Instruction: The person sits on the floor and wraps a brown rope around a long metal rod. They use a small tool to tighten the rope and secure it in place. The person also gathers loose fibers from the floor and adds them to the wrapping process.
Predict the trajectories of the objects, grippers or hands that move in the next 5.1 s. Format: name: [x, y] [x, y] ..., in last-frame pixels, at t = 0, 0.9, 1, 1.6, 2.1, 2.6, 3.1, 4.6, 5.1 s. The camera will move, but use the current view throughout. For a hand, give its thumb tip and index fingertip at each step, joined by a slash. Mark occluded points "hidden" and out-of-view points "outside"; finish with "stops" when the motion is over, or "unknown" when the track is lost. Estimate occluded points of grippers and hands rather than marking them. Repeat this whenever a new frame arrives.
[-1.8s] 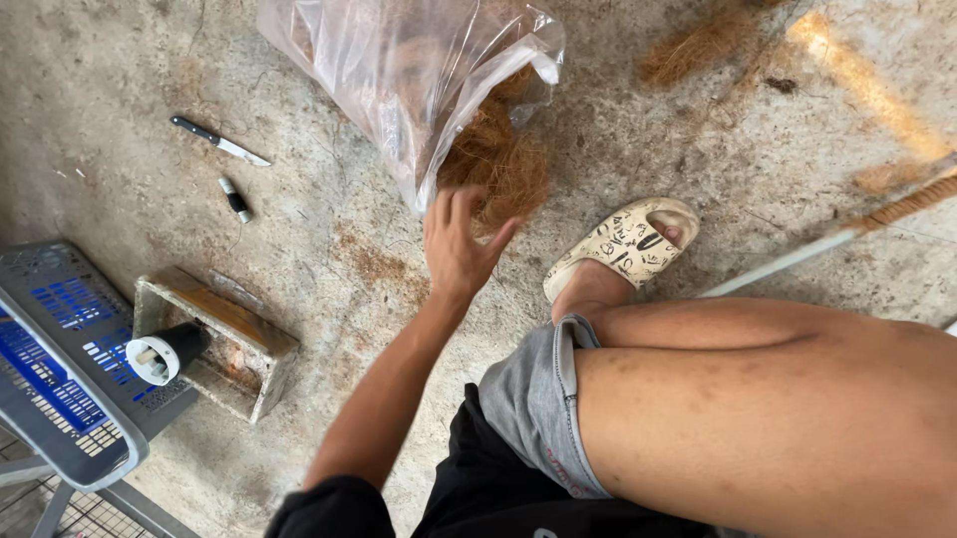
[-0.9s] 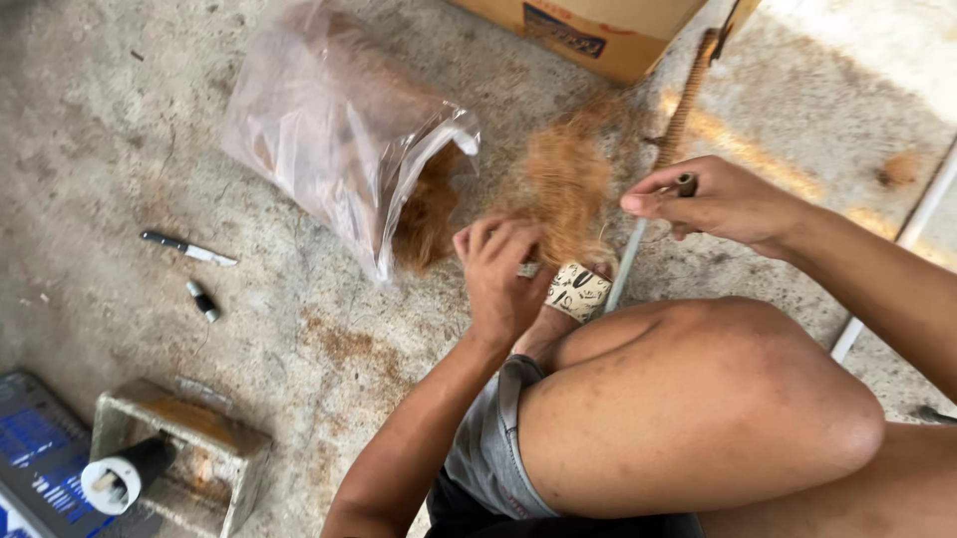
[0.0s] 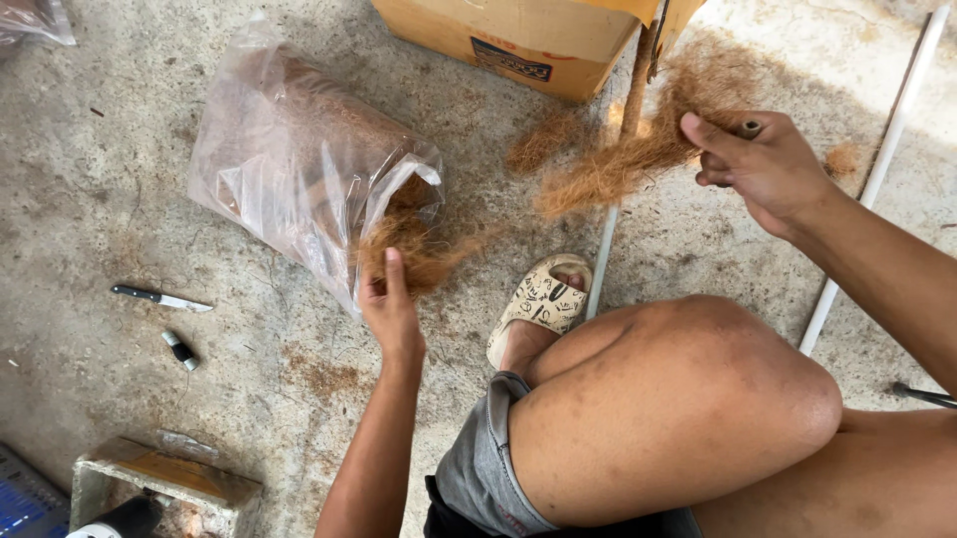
grey rod partly wrapped in brown fiber: [621, 172] [610, 184] [608, 190] [606, 167] [611, 175] [606, 178] [624, 184] [636, 166] [631, 174]
small brown thread spool tube: [746, 130] [709, 147] [689, 157] [658, 168] [662, 174] [631, 196] [727, 130] [714, 143] [751, 125]
clump of brown coconut fiber: [636, 157] [605, 152] [585, 144] [594, 134] [601, 175] [596, 170] [468, 148] [652, 156] [697, 135]
left hand: [391, 253]/[386, 245] [560, 188]/[569, 189] [554, 182]/[560, 183] [595, 214]/[552, 158] [573, 190]/[579, 178] [580, 177]/[595, 186] [417, 156]/[438, 165] [634, 158]/[630, 157] [471, 137]/[475, 136]
right hand: [690, 125]/[724, 152] [680, 161]/[678, 163] [654, 181]/[645, 162] [608, 192]/[626, 205] [612, 204]/[615, 202] [601, 212]/[630, 221] [679, 146]/[692, 163] [657, 170]/[651, 163] [699, 144]/[700, 148]

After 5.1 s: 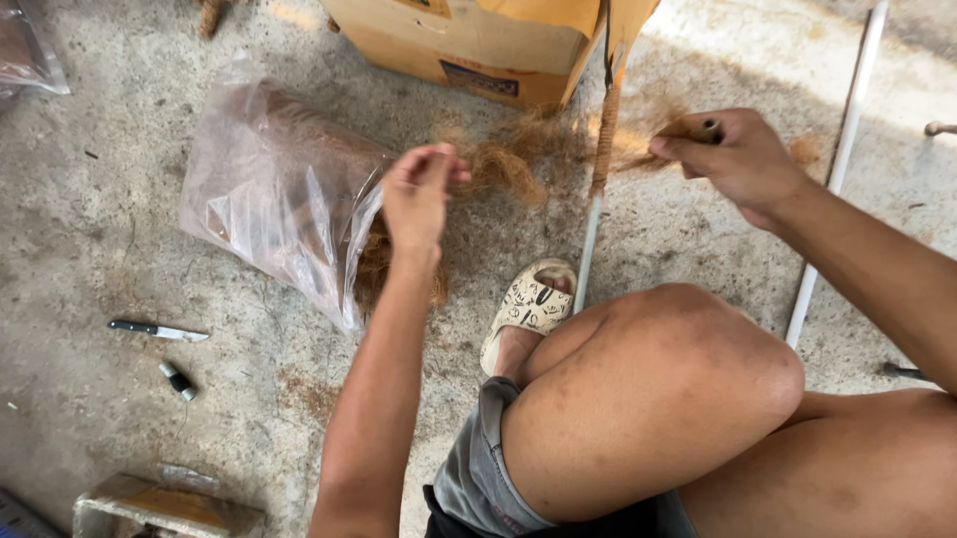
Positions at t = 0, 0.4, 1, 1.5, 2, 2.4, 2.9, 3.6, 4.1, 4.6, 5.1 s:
grey rod partly wrapped in brown fiber: [600, 182] [634, 172] [695, 159] [732, 154] [710, 167] [717, 181] [675, 186] [632, 170] [645, 194] [631, 195] [652, 190]
small brown thread spool tube: [706, 130] [715, 148] [818, 147] [912, 146] [883, 166] [852, 171] [768, 185] [703, 184] [718, 170] [699, 182] [779, 166]
clump of brown coconut fiber: [658, 142] [674, 157] [841, 121] [849, 143] [825, 165] [800, 164] [724, 184] [662, 178] [655, 172] [643, 174] [722, 150]
small tuft of brown coconut fiber: [538, 138] [538, 138] [538, 138] [538, 138] [538, 138] [538, 138] [584, 153] hidden hidden hidden hidden
small dark husk scrap: hidden [590, 152] [590, 152] [590, 152] [563, 230] [590, 236] [590, 236] hidden hidden hidden hidden
left hand: [445, 155]/[449, 154] [490, 196]/[522, 132] [508, 253]/[493, 241] [575, 155]/[582, 128] [548, 231]/[549, 222] [505, 174]/[490, 159] [557, 170]/[562, 166] [648, 188]/[639, 183] [585, 188]/[586, 204] [516, 167]/[521, 186] [375, 158]/[388, 173]
right hand: [660, 150]/[661, 154] [665, 172]/[673, 178] [833, 114]/[827, 132] [841, 137]/[837, 147] [816, 167]/[809, 177] [790, 177]/[788, 194] [720, 195]/[722, 207] [657, 196]/[669, 215] [670, 183]/[682, 208] [650, 188]/[657, 209] [722, 166]/[716, 184]

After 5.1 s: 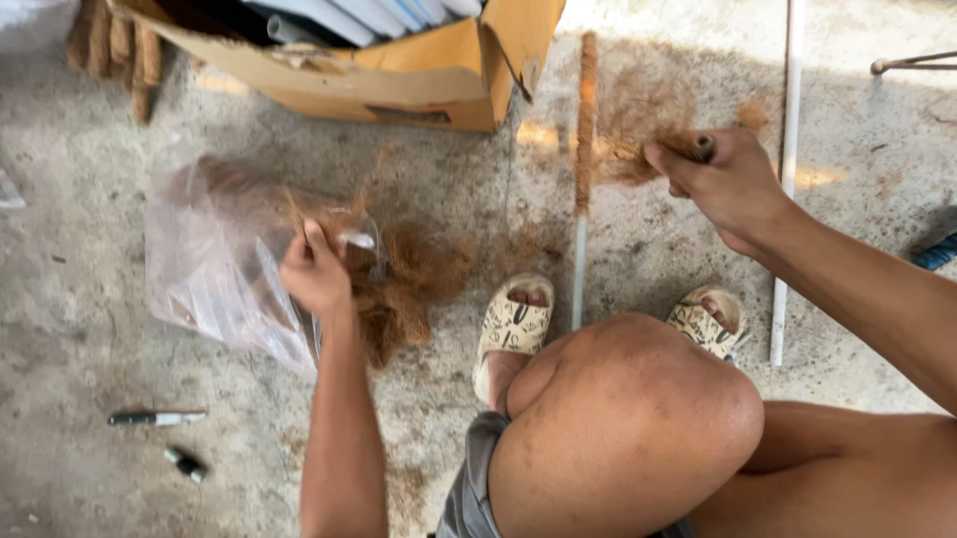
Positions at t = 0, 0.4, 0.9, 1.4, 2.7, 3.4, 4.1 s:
grey rod partly wrapped in brown fiber: [583, 194] [635, 175] [565, 195] [627, 190] [609, 209] [649, 215] [645, 265]
small brown thread spool tube: [698, 146] [674, 160] [633, 169] [672, 195] [679, 221] [712, 197] [746, 188]
clump of brown coconut fiber: [640, 142] [601, 165] [564, 185] [609, 209] [613, 243] [645, 224] [620, 185]
left hand: [316, 219]/[334, 230] [536, 206]/[498, 166] [501, 148]/[516, 152] [388, 219]/[329, 197] [593, 211]/[603, 212] [438, 195]/[365, 153] [623, 166]/[631, 153]
right hand: [643, 158]/[644, 176] [622, 185]/[631, 198] [583, 196]/[605, 216] [621, 217]/[626, 229] [634, 261]/[626, 248] [665, 226]/[661, 231] [704, 196]/[691, 198]

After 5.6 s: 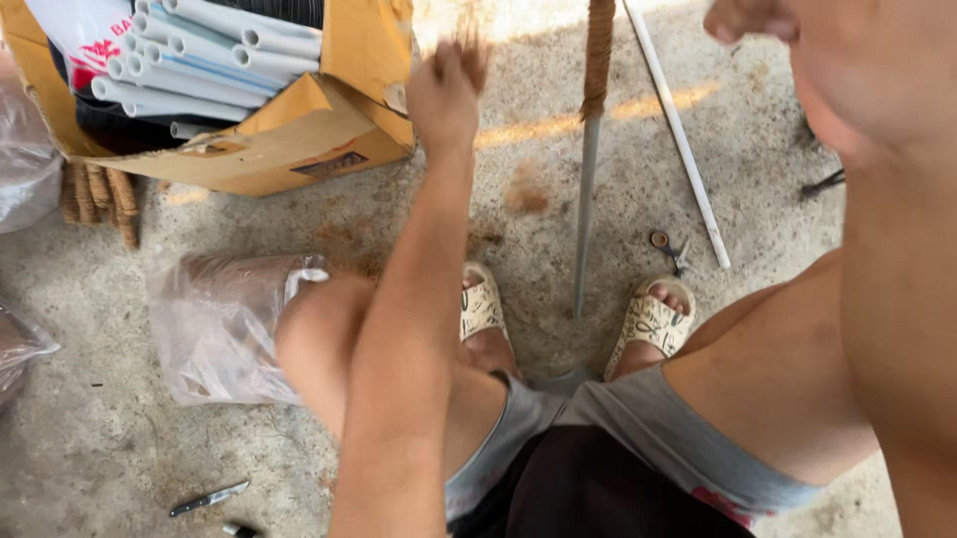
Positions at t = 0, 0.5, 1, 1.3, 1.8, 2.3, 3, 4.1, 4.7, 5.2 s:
grey rod partly wrapped in brown fiber: [592, 117] [603, 89] [613, 65] [618, 52] [634, 81] [594, 74] [501, 122] [522, 139] [549, 103] [531, 92]
small brown thread spool tube: hidden hidden hidden outside outside [614, 15] [588, 7] [550, 142] outside outside
clump of brown coconut fiber: [467, 63] [506, 189] [533, 177] [563, 74] [543, 55] [391, 1] outside outside outside outside
left hand: [448, 42]/[467, 72] [487, 181]/[483, 191] [534, 175]/[524, 180] [566, 79]/[563, 71] [563, 57]/[559, 40] outside outside outside outside outside

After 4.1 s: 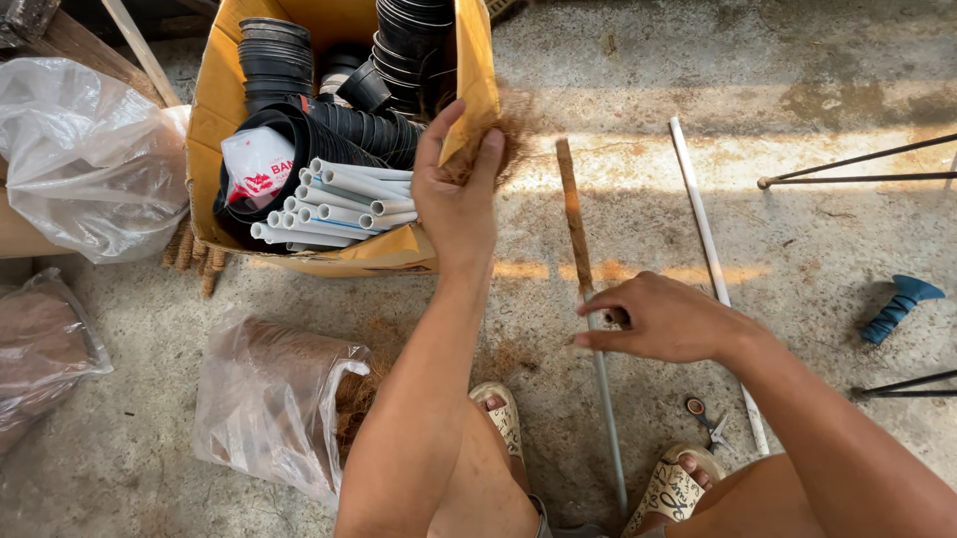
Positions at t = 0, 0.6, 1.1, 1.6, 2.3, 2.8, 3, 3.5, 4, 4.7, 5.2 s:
grey rod partly wrapped in brown fiber: [589, 306] [621, 296] [607, 282] [622, 280] [608, 276] [624, 262] [643, 256] [638, 248] [623, 255] [627, 268] [640, 273]
small brown thread spool tube: [615, 315] [706, 214] [698, 224] [734, 210] [724, 212] [714, 213] [721, 214] [736, 198] [705, 208] stops
clump of brown coconut fiber: [481, 154] [617, 204] [630, 206] [673, 194] [637, 202] [631, 203] [642, 207] [669, 183] [653, 191] [655, 214] [651, 226]
left hand: [498, 136]/[467, 103] [617, 210]/[599, 161] [615, 205]/[620, 186] [624, 205]/[627, 196] [620, 198]/[627, 192] [620, 199]/[619, 192] [622, 198]/[611, 199] [682, 239]/[625, 163] [624, 190]/[638, 189] [631, 198]/[657, 147] [632, 207]/[609, 157]
right hand: [583, 333]/[594, 315] [656, 198]/[642, 213] [653, 207]/[634, 211] [687, 187]/[677, 209] [664, 189]/[680, 227] [656, 208]/[639, 198] [651, 209]/[641, 199] [667, 191]/[662, 191] [648, 206]/[636, 191] [649, 206]/[638, 209] [642, 222]/[631, 216]

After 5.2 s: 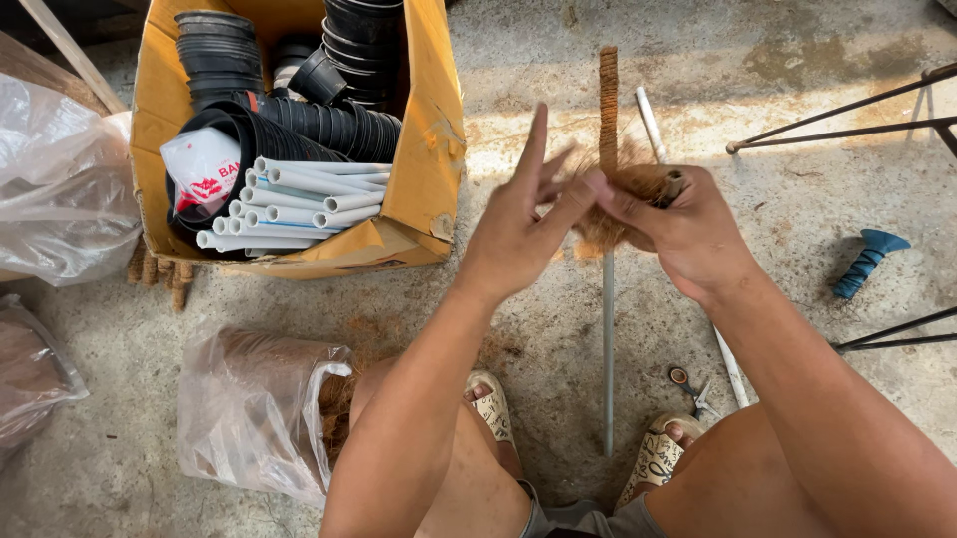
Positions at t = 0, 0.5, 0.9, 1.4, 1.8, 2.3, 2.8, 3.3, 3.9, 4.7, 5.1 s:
grey rod partly wrapped in brown fiber: [609, 251] [575, 282] [591, 279] [616, 256] [573, 254] [591, 243] [634, 246] [604, 235] [595, 276] [624, 242] [612, 241]
small brown thread spool tube: [671, 184] [643, 215] [686, 189] [667, 204] [627, 206] [673, 172] [703, 172] [676, 176] [692, 184] [697, 178] [722, 159]
clump of brown coconut fiber: [616, 202] [604, 252] [633, 212] [595, 211] [575, 183] [597, 173] [613, 190] [612, 175] [634, 229] [599, 201] [581, 199]
left hand: [593, 183]/[570, 133] [593, 219]/[627, 188] [623, 244]/[650, 171] [592, 188]/[601, 183] [540, 157]/[559, 159] [597, 156]/[609, 141] [593, 182]/[606, 178] [581, 174]/[587, 150] [627, 227]/[662, 161] [595, 182]/[606, 164] [583, 176]/[589, 165]
right hand: [607, 198]/[596, 193] [592, 252]/[585, 244] [628, 202]/[614, 200] [602, 232]/[599, 227] [570, 210]/[567, 208] [608, 194]/[610, 194] [630, 192]/[628, 187] [614, 185]/[600, 171] [636, 207]/[632, 210] [622, 203]/[618, 183] [640, 173]/[642, 155]

